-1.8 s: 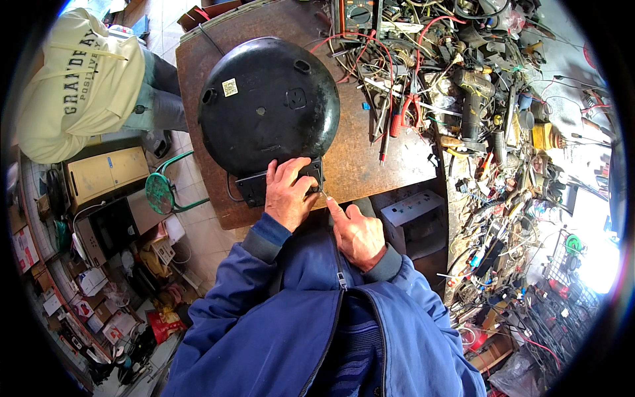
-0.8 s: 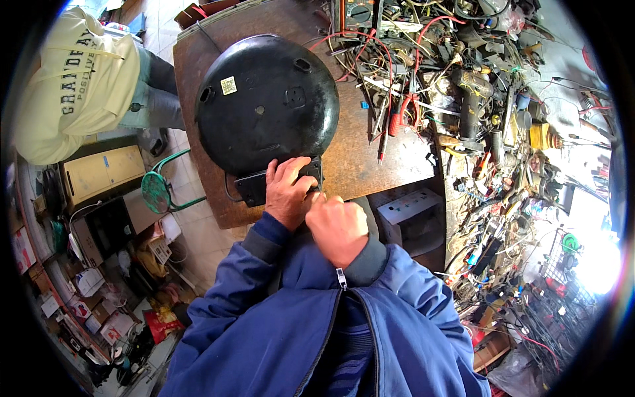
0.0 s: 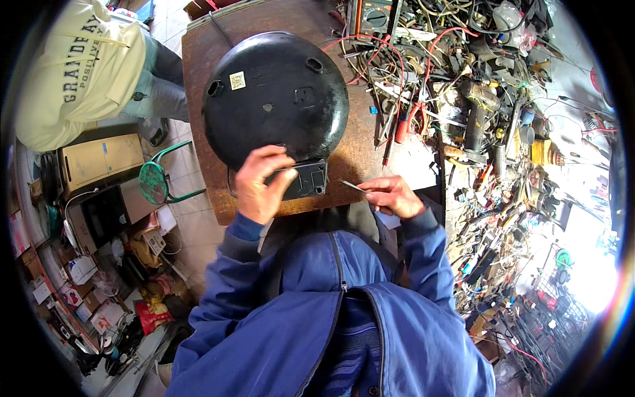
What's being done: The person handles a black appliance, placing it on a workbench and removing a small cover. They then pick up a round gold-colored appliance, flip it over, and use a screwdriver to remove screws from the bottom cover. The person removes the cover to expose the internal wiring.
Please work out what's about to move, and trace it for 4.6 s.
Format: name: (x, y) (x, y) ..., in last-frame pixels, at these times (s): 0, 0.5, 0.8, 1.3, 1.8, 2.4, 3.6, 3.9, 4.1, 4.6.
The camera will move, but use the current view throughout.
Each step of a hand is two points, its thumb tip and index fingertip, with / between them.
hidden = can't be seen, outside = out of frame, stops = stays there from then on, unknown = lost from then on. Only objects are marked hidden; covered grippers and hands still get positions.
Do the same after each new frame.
green-handled screwdriver: (364, 191) (373, 219) (382, 225) (363, 198) (272, 208) (273, 207) hidden hidden hidden hidden
left hand: (295, 173)/(293, 162) (309, 33)/(309, 27) (313, 40)/(310, 31) (217, 117)/(213, 112) (263, 204)/(240, 172) stops
right hand: (367, 198)/(358, 192) (371, 224)/(368, 217) (380, 228)/(377, 222) (365, 210)/(362, 193) (288, 223)/(274, 210) (287, 223)/(274, 207) (257, 223)/(259, 218) (253, 223)/(255, 223) (266, 227)/(269, 223) (264, 225)/(265, 220)

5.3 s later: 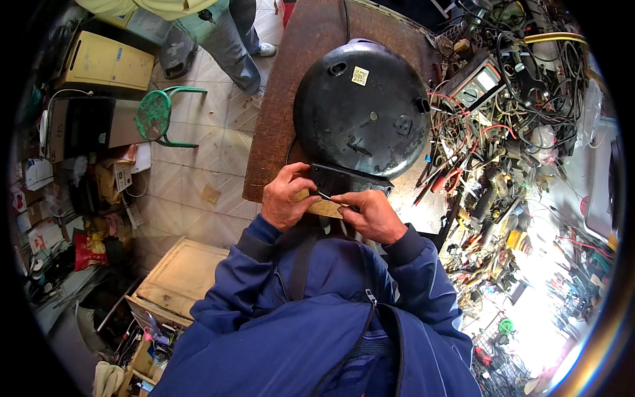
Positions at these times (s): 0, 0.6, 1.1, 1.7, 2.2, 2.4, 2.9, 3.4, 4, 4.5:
green-handled screwdriver: (335, 201) (381, 221) (409, 253) (397, 242) (395, 232) (393, 227) (386, 226) (390, 230) (386, 225) (388, 222)
left hand: (315, 197)/(313, 179) (396, 87)/(401, 79) (410, 62)/(410, 59) (362, 135)/(365, 120) (334, 201)/(351, 171) stops
right hand: (344, 211)/(335, 199) (382, 233)/(378, 218) (404, 259)/(412, 248) (394, 251)/(401, 243) (391, 235)/(399, 235) (390, 231)/(397, 229) (382, 234)/(389, 230) (386, 236)/(395, 229) (381, 234)/(387, 233) (379, 234)/(386, 234)

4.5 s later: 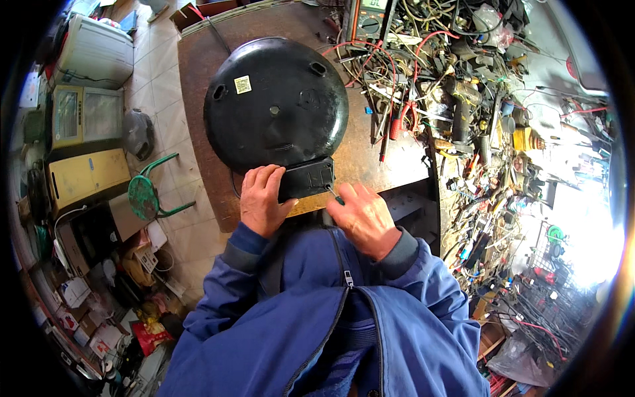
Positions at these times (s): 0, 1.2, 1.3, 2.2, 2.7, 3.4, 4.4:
round black electric cooker: (276, 108) (276, 108) (276, 108) (283, 86) stops
rectangular black plastic cover: (296, 182) (296, 182) (296, 182) (314, 153) stops
green-handled screwdriver: (337, 198) (338, 197) (338, 194) (361, 158) (362, 156) (366, 156) (336, 183)
left hand: (289, 200)/(282, 167) (333, 202)/(338, 188) (332, 201)/(336, 187) (299, 177)/(285, 145) (287, 186)/(279, 147) stops
right hand: (335, 212)/(340, 209) (326, 205)/(343, 192) (329, 203)/(343, 195) (364, 163)/(369, 160) (368, 165)/(371, 152) (366, 162)/(367, 150) (339, 188)/(343, 180)

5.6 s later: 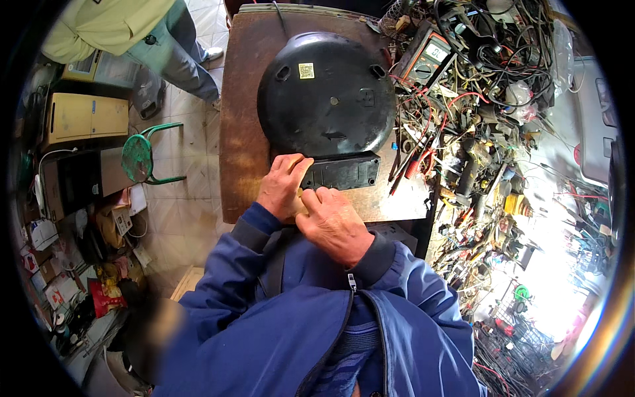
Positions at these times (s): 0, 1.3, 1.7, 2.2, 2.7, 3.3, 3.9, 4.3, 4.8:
rectangular black plastic cover: (340, 173) (340, 173) (340, 173) (340, 173) (340, 173) (343, 173) (332, 90) (326, 17) (347, 22)
green-handled screwdriver: (304, 201) (317, 200) (326, 199) (329, 198) (348, 209) (387, 191) (392, 190) (391, 203) (395, 203)
left hand: (303, 187)/(311, 160) (307, 191)/(312, 161) (308, 193)/(312, 160) (308, 192)/(312, 160) (311, 195)/(313, 160) (320, 194)/(324, 160) (298, 126)/(292, 84) (301, 34)/(293, 7) (320, 32)/(327, 8)
right hand: (309, 219)/(308, 214) (319, 214)/(320, 198) (322, 215)/(322, 203) (327, 211)/(325, 200) (350, 214)/(353, 205) (393, 198)/(389, 190) (398, 198)/(393, 192) (398, 207)/(394, 203) (399, 208)/(396, 204)

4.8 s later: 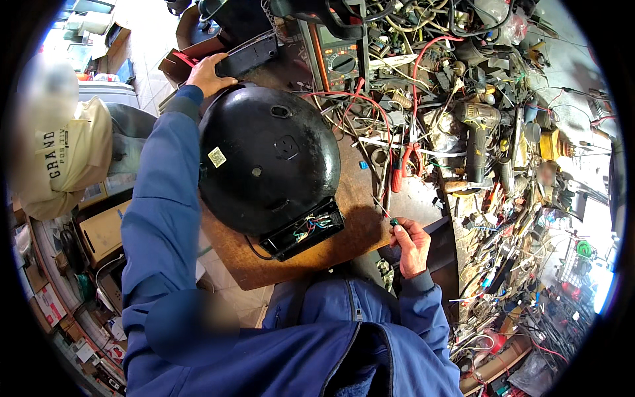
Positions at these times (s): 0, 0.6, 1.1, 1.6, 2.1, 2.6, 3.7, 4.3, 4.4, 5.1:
round black electric cooker: (268, 164) (268, 164) (268, 164) (265, 160) (262, 163) (262, 188) (262, 201) stops
green-handled screwdriver: (393, 221) (381, 209) (371, 205) (372, 202) (373, 198) stops
black power socket with wires: (335, 217) (335, 217) (335, 217) (335, 217) (335, 217) (335, 217) (335, 217) (335, 217) (335, 217) (329, 235)
left hand: (233, 82)/(226, 54) (228, 83)/(226, 54) (172, 132)/(163, 119) (270, 243)/(258, 234) (280, 251)/(264, 240) (265, 268)/(258, 260) (238, 265)/(238, 263) (243, 265)/(242, 263) stops
right hand: (397, 227)/(394, 221) (382, 216)/(384, 209) (371, 212)/(379, 204) (339, 159)/(344, 143) (337, 170)/(341, 152) (353, 196)/(346, 185) (343, 228)/(347, 219) (327, 247)/(340, 231) (327, 248)/(341, 232) (328, 248)/(341, 240)

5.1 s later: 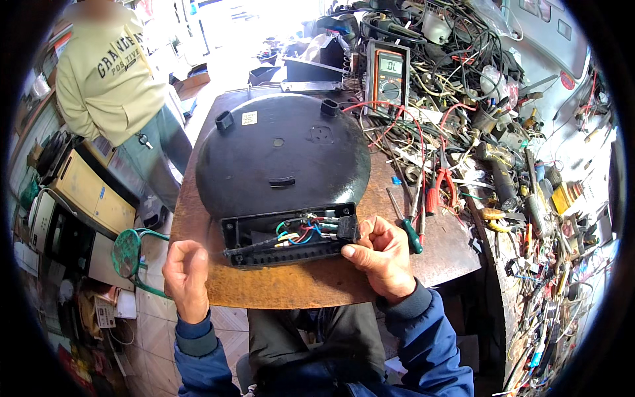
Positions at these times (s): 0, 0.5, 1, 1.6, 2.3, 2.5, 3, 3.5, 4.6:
red and black multimeter probes: (419, 205) (419, 205) (419, 205) (418, 204) (420, 198) (420, 199) (427, 205) (429, 218) (414, 212)
black power socket with wires: (347, 227) (336, 216) (284, 219) (271, 223) (272, 220) (275, 219) (285, 199) (291, 244) (316, 214)
left hand: (201, 252)/(199, 251) (263, 260)/(259, 221) (286, 225)/(283, 195) (271, 233)/(266, 204) (275, 235)/(267, 199) (276, 237)/(268, 201) (288, 214)/(284, 180) (176, 224)/(261, 165) (319, 224)/(319, 191)
right hand: (340, 250)/(362, 242) (335, 257)/(342, 214) (397, 244)/(390, 252) (418, 196)/(431, 197) (414, 206)/(426, 205) (413, 201)/(423, 198) (422, 192)/(423, 194) (432, 202)/(431, 198) (398, 222)/(397, 214)

